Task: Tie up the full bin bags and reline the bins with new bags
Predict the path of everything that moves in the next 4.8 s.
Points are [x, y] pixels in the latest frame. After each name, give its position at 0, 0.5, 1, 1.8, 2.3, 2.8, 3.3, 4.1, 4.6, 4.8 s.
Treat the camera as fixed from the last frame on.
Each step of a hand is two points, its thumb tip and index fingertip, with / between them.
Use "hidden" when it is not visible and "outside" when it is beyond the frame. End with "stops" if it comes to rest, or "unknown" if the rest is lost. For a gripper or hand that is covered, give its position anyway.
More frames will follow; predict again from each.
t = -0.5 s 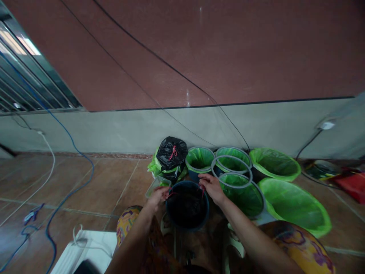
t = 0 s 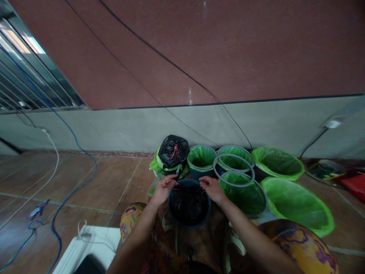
left hand: [175, 181]/[177, 176] [183, 184]/[189, 176] [186, 187]/[188, 183] [196, 195]/[199, 193] [192, 185]/[194, 196] [191, 194]/[194, 193] [190, 190]/[194, 190] [184, 186]/[182, 193] [191, 192]/[191, 192] [190, 191]/[193, 193]
right hand: [201, 183]/[197, 181] [185, 186]/[182, 189] [184, 181]/[181, 185] [180, 175]/[176, 176] [190, 183]/[189, 183] [196, 187]/[194, 191] [193, 192]/[188, 192] [200, 190]/[197, 193] [189, 188]/[189, 192] [188, 188]/[189, 191]

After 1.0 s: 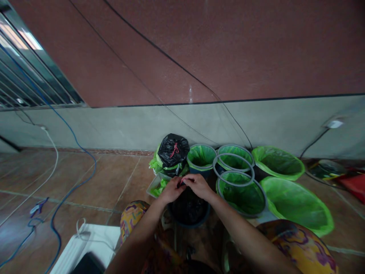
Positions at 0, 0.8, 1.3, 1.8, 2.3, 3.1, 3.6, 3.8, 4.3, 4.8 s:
left hand: [186, 187]/[188, 182] [196, 194]/[198, 192] [191, 184]/[194, 195] [190, 193]/[193, 192] [189, 190]/[193, 189] [184, 185]/[181, 192] [190, 191]/[190, 192] [189, 191]/[192, 192] [187, 190]/[188, 192] [188, 191]/[189, 191]
right hand: [184, 180]/[180, 184] [180, 174]/[176, 175] [190, 182]/[189, 182] [196, 187]/[194, 190] [192, 191]/[187, 191] [200, 190]/[197, 193] [188, 188]/[188, 191] [187, 188]/[188, 190] [191, 190]/[189, 194] [193, 190]/[192, 195]

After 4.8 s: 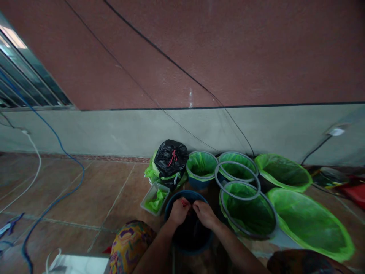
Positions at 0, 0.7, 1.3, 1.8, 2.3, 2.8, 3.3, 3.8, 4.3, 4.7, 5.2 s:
black bin bag with red drawstring: [190, 230] [191, 228] [191, 230] [189, 230] [190, 228] [186, 217] [170, 168] [166, 150] [170, 151] stops
left hand: [189, 207]/[190, 208] [187, 205]/[194, 205] [189, 204]/[192, 208] [181, 208]/[183, 211] [188, 224]/[188, 216] [182, 198]/[184, 196] [170, 173]/[154, 154] [170, 158]/[161, 146] [173, 161]/[169, 152] [172, 164]/[169, 154] [160, 166]/[154, 158]
right hand: [194, 206]/[193, 211] [197, 204]/[191, 199] [192, 206]/[191, 207] [199, 209]/[195, 210] [194, 216]/[190, 218] [189, 194]/[181, 191] [175, 139]/[174, 139] [175, 149]/[177, 138] [169, 154]/[170, 147] [168, 157]/[170, 151] [183, 155]/[184, 152]

